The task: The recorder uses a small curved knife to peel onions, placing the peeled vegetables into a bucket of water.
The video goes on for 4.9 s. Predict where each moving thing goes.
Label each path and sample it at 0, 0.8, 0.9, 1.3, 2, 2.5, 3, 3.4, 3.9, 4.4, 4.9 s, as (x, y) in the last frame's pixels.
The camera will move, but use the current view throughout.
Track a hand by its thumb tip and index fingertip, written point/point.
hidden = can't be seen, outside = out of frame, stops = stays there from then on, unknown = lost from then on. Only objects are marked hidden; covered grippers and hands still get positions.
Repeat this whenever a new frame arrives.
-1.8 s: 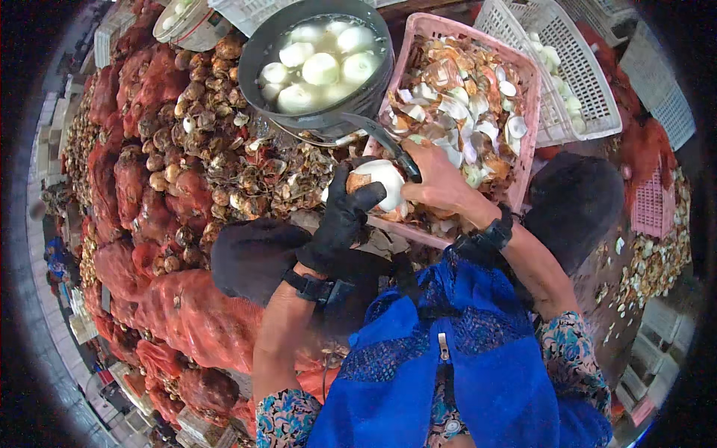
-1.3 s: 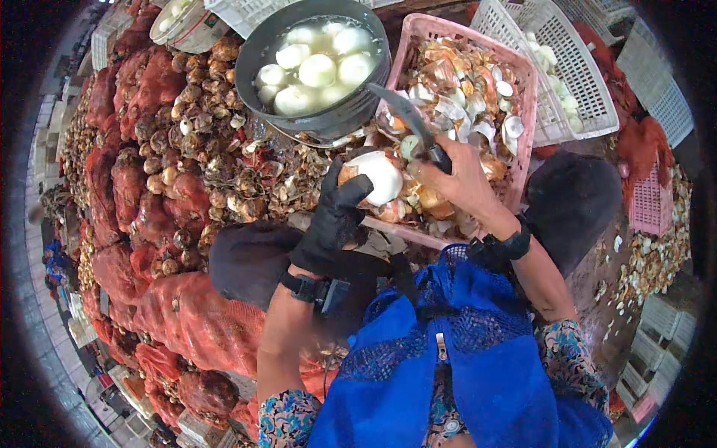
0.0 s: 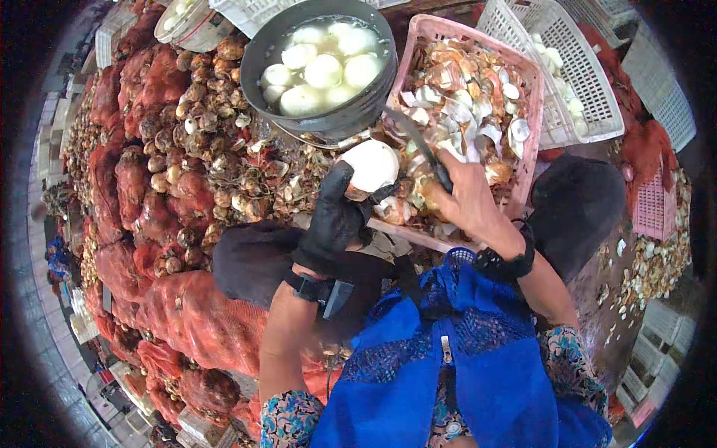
small curved knife: (423, 146) (414, 154) (407, 170) (401, 170) (416, 128) (409, 139) (414, 129) (409, 138) (414, 144) (433, 138) (417, 118)
large white onion: (370, 167) (362, 158) (360, 156) (360, 155) (385, 174) (394, 191) (388, 183) (383, 178) (392, 181) (378, 166) (387, 175)
left hand: (345, 161)/(372, 147) (343, 162)/(362, 139) (348, 160)/(360, 138) (340, 153)/(361, 137) (379, 179)/(385, 147) (390, 194)/(401, 162) (370, 180)/(393, 155) (373, 181)/(383, 151) (384, 174)/(396, 161) (342, 153)/(376, 142) (367, 161)/(391, 150)
right hand: (430, 183)/(437, 157) (423, 197)/(431, 168) (418, 209)/(425, 178) (413, 198)/(420, 176) (418, 170)/(427, 152) (425, 182)/(416, 165) (420, 172)/(418, 162) (416, 185)/(410, 158) (423, 189)/(421, 165) (440, 178)/(442, 159) (416, 157)/(422, 144)

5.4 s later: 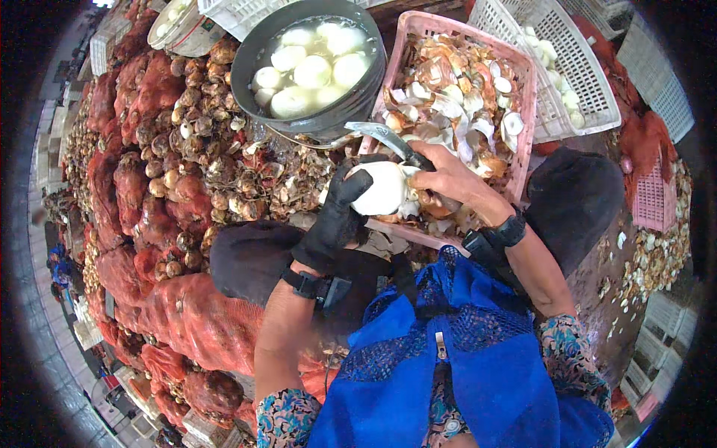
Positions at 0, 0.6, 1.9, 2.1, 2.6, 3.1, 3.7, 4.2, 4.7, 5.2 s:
small curved knife: (393, 140) (390, 140) (382, 145) (382, 148) (385, 153) (389, 133) (419, 132) (418, 141) (406, 158) (407, 181)
large white onion: (378, 187) (376, 190) (368, 187) (368, 186) (372, 189) (372, 184) (375, 186) (385, 171) (379, 175) (367, 182)
left hand: (366, 174)/(385, 161) (364, 177)/(382, 165) (369, 177)/(374, 166) (369, 176)/(376, 164) (367, 181)/(376, 167) (372, 182)/(373, 161) (358, 177)/(379, 158) (382, 186)/(370, 146) (394, 191)/(373, 157) (392, 203)/(365, 161)
right hand: (411, 181)/(399, 157) (408, 186)/(394, 162) (390, 191)/(391, 155) (393, 188)/(394, 156) (398, 187)/(395, 158) (396, 183)/(408, 154) (423, 162)/(428, 148) (412, 155)/(405, 153) (395, 197)/(392, 179) (431, 211)/(421, 182)

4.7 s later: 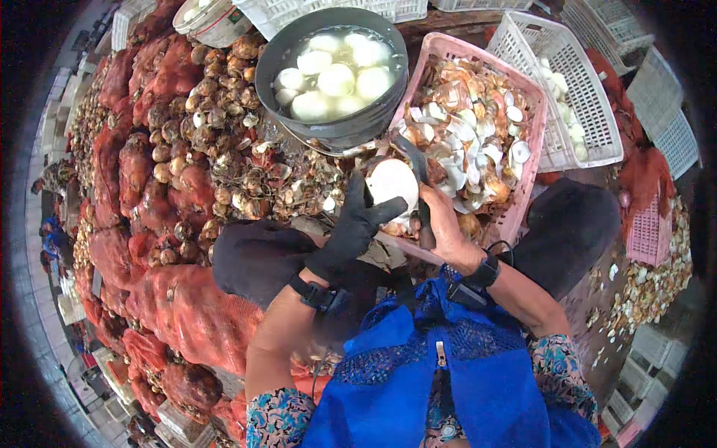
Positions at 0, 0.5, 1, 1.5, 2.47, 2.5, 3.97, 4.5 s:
small curved knife: (420, 174) (418, 196) (426, 191) (434, 189) (410, 197) (411, 197) (414, 178) (418, 188)
large white onion: (392, 187) (379, 192) (376, 194) (372, 191) (368, 198) (369, 198) (355, 184) (364, 191)
left hand: (405, 204)/(388, 170) (402, 215)/(379, 173) (397, 216)/(368, 175) (382, 206)/(371, 173) (378, 203)/(369, 179) (377, 203)/(367, 179) (353, 183)/(357, 167) (377, 195)/(368, 173)
right hand: (406, 210)/(404, 192) (437, 227)/(431, 199) (448, 222)/(444, 203) (447, 215)/(446, 228) (443, 221)/(446, 214) (443, 219)/(444, 212) (438, 206)/(445, 194) (447, 220)/(454, 211)

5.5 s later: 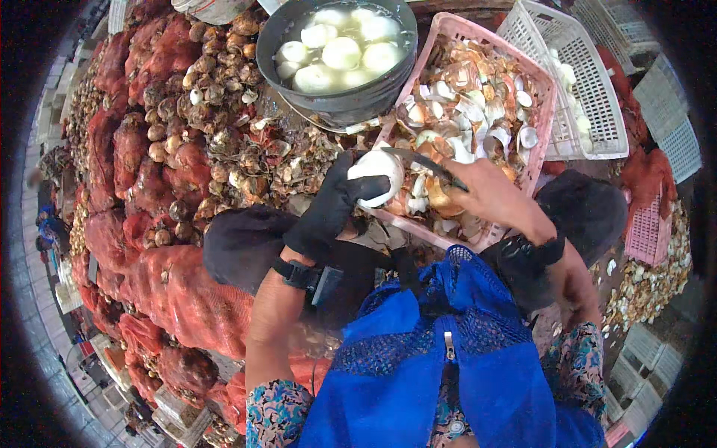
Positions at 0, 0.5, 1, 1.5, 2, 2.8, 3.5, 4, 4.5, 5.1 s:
small curved knife: (428, 164) (433, 132) (406, 129) (427, 110) (458, 97) (416, 125) (425, 117) (449, 103) (420, 159) (405, 163)
large white onion: (375, 177) (384, 175) (398, 178) (395, 161) (385, 146) (398, 160) (396, 165) (387, 161) (381, 160) (379, 164)
left hand: (386, 185)/(381, 161) (394, 185)/(390, 153) (408, 193)/(401, 152) (410, 171)/(395, 136) (360, 138)/(384, 123) (392, 147)/(407, 138) (402, 165)/(402, 145) (365, 155)/(397, 139) (398, 175)/(381, 143) (402, 178)/(376, 148)
right hand: (451, 189)/(449, 172) (437, 175)/(445, 160) (425, 166)/(438, 157) (432, 155)/(433, 156) (462, 136)/(462, 137) (433, 163)/(438, 143) (435, 165)/(433, 150) (453, 144)/(458, 129) (441, 189)/(443, 169) (438, 187)/(437, 173)

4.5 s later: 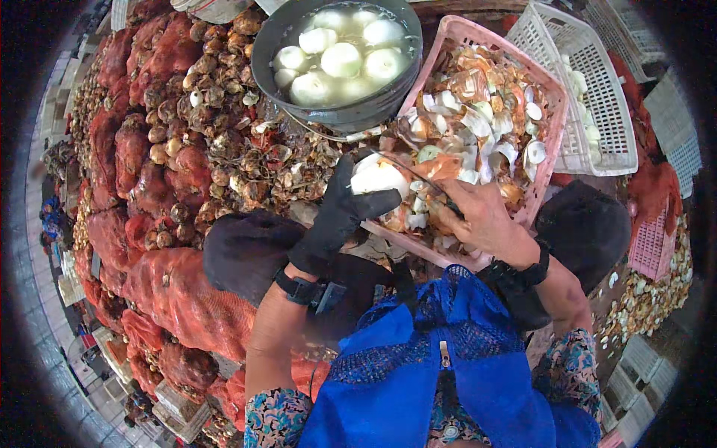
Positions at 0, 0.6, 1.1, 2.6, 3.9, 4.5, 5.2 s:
small curved knife: (421, 178) (405, 180) (417, 174) (450, 136) (426, 131) (406, 163) (399, 162)
large white onion: (380, 179) (377, 182) (366, 172) (382, 178) (381, 166) (379, 166) (371, 167)
left hand: (396, 198)/(380, 159) (401, 198)/(376, 163) (379, 175)/(373, 151) (396, 191)/(386, 156) (361, 159)/(392, 142) (369, 160)/(393, 143) (363, 160)/(383, 146)
right hand: (441, 211)/(444, 190) (439, 206)/(438, 192) (442, 214)/(442, 184) (451, 190)/(456, 174) (430, 175)/(433, 155) (431, 203)/(432, 160) (432, 193)/(424, 149)

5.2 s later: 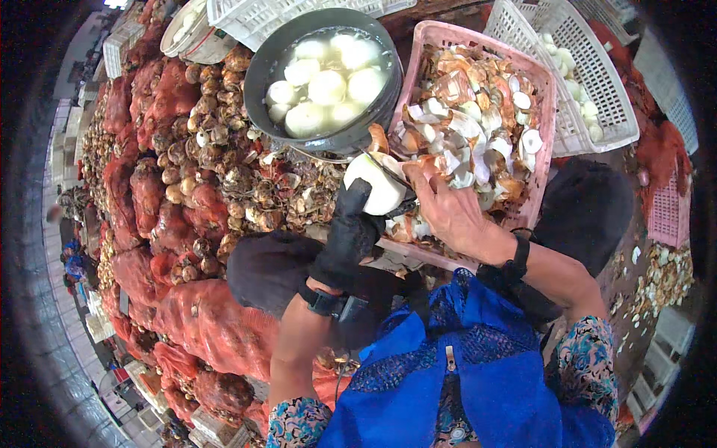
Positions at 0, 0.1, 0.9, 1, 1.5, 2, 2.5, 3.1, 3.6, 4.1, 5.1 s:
small curved knife: (394, 176) (395, 175) (422, 157) (428, 161) (441, 174) (451, 179) (460, 187) hidden hidden hidden (399, 165)
large white onion: (375, 183) (375, 183) (353, 122) (311, 77) (287, 89) stops
brown unpeeled onion: hidden hidden hidden hidden (238, 181) (238, 181) (238, 181) (238, 181) (213, 151) (223, 166) (346, 209)
left hand: (358, 180)/(377, 163) (357, 181)/(378, 163) (304, 120)/(329, 98) (240, 138)/(254, 103) (244, 259)/(246, 255) (253, 240)/(250, 237) (242, 199)/(237, 201) (226, 154)/(212, 158) (227, 147)/(207, 153) (210, 177)/(219, 165) (364, 237)/(346, 188)
right hand: (432, 200)/(415, 160) (433, 199)/(413, 161) (436, 186)/(435, 173) (441, 184)/(439, 168) (446, 198)/(448, 179) (451, 199)/(452, 173) (459, 209)/(463, 177) (476, 218)/(479, 199) (471, 211)/(472, 189) (459, 215)/(459, 191) (401, 199)/(403, 187)

